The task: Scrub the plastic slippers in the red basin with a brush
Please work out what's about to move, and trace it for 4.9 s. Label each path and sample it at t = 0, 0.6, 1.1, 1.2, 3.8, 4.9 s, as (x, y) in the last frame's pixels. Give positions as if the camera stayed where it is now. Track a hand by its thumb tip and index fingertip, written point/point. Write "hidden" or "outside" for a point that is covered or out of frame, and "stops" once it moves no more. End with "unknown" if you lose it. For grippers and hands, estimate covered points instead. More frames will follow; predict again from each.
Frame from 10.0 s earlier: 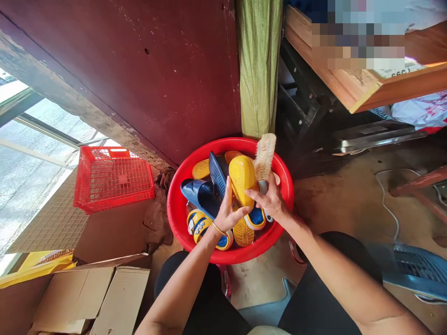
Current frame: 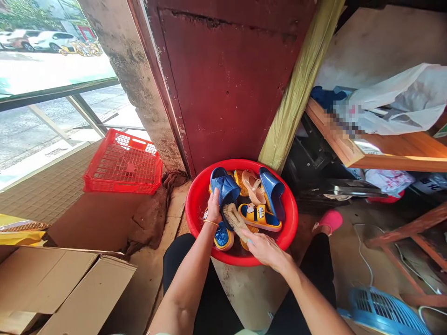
scrub brush with light blue handle: (239, 226) (248, 188) (251, 188) (261, 191) (253, 202) (311, 220)
blue plastic slipper: (225, 190) (241, 203) (235, 197) (236, 195) (234, 191) (275, 197)
yellow and blue cartoon slipper: (221, 233) (221, 233) (221, 233) (221, 233) (221, 233) (214, 225)
left hand: (220, 188)/(222, 185) (242, 206)/(241, 196) (232, 202)/(233, 195) (231, 201)/(232, 195) unknown
right hand: (251, 243)/(239, 230) (259, 209)/(252, 196) (266, 211)/(259, 199) (272, 213)/(265, 201) (243, 228)/(254, 207) (289, 223)/(304, 220)

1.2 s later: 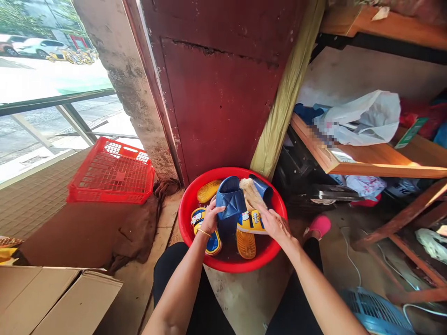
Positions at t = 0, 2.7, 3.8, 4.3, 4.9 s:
scrub brush with light blue handle: (254, 197) (247, 208) (301, 224) (250, 205) (280, 201)
blue plastic slipper: (231, 200) (229, 196) (267, 202) (243, 204) (264, 208)
yellow and blue cartoon slipper: (206, 231) (206, 231) (211, 229) (219, 234) (221, 225)
right hand: (265, 218)/(259, 207) (238, 233)/(248, 213) (281, 227)/(295, 225) (251, 229)/(254, 210) (275, 223)/(284, 207)

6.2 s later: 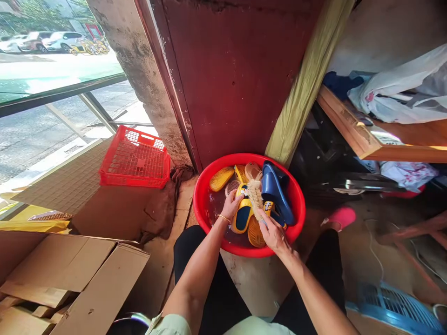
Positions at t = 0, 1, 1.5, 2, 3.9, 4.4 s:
scrub brush with light blue handle: (256, 200) (243, 209) (263, 220) (249, 196) (250, 212) (252, 197)
yellow and blue cartoon slipper: (242, 210) (235, 202) (236, 203) (238, 205) (237, 204) (239, 199)
left hand: (244, 195)/(242, 190) (231, 189)/(231, 185) unknown
right hand: (261, 223)/(256, 210) (243, 214)/(239, 205) (269, 236)/(262, 222) (255, 216)/(249, 204) (257, 230)/(251, 216) (255, 217)/(249, 203)

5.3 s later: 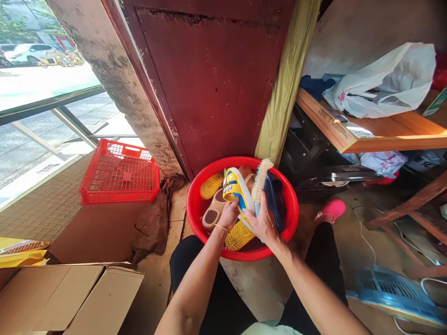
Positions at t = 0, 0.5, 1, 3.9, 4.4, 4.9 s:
scrub brush with light blue handle: (260, 182) (278, 163) (247, 176) (242, 186) (243, 211) (241, 229)
yellow and blue cartoon slipper: (237, 192) (255, 173) (260, 184) hidden hidden hidden
yellow and blue cartoon slipper: (257, 220) (256, 222) (250, 228) hidden hidden (228, 194)
yellow slipper with teal insole: (231, 179) (231, 179) (231, 179) (228, 201) (232, 199) (215, 200)
left hand: (239, 197)/(242, 195) (248, 230)/(242, 211) (243, 224)/(240, 205) (224, 203)/(229, 195) (231, 200)/(232, 193) (209, 195)/(219, 193)
right hand: (246, 212)/(262, 191) (261, 179)/(278, 170) (252, 196)/(250, 181) (245, 212)/(240, 199) (240, 214)/(234, 211) (250, 240)/(241, 227)

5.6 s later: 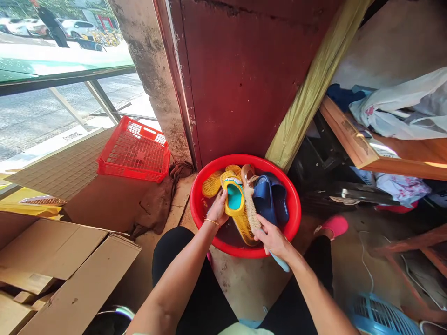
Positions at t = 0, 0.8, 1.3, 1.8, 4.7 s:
scrub brush with light blue handle: (253, 214) (289, 175) (231, 182) (256, 179) (245, 221)
yellow slipper with teal insole: (233, 195) (266, 181) (259, 180) stops
beige plastic sandal: hidden (219, 204) (223, 197) (230, 198) (242, 201)
left hand: (229, 189)/(236, 189) (226, 209)/(218, 194) (227, 216)/(223, 194) (223, 200)/(228, 198) (235, 199)/(235, 197)
right hand: (253, 229)/(252, 214) (277, 185)/(288, 176) (238, 200)/(240, 183) (249, 191)/(256, 184) (243, 228)/(239, 210)

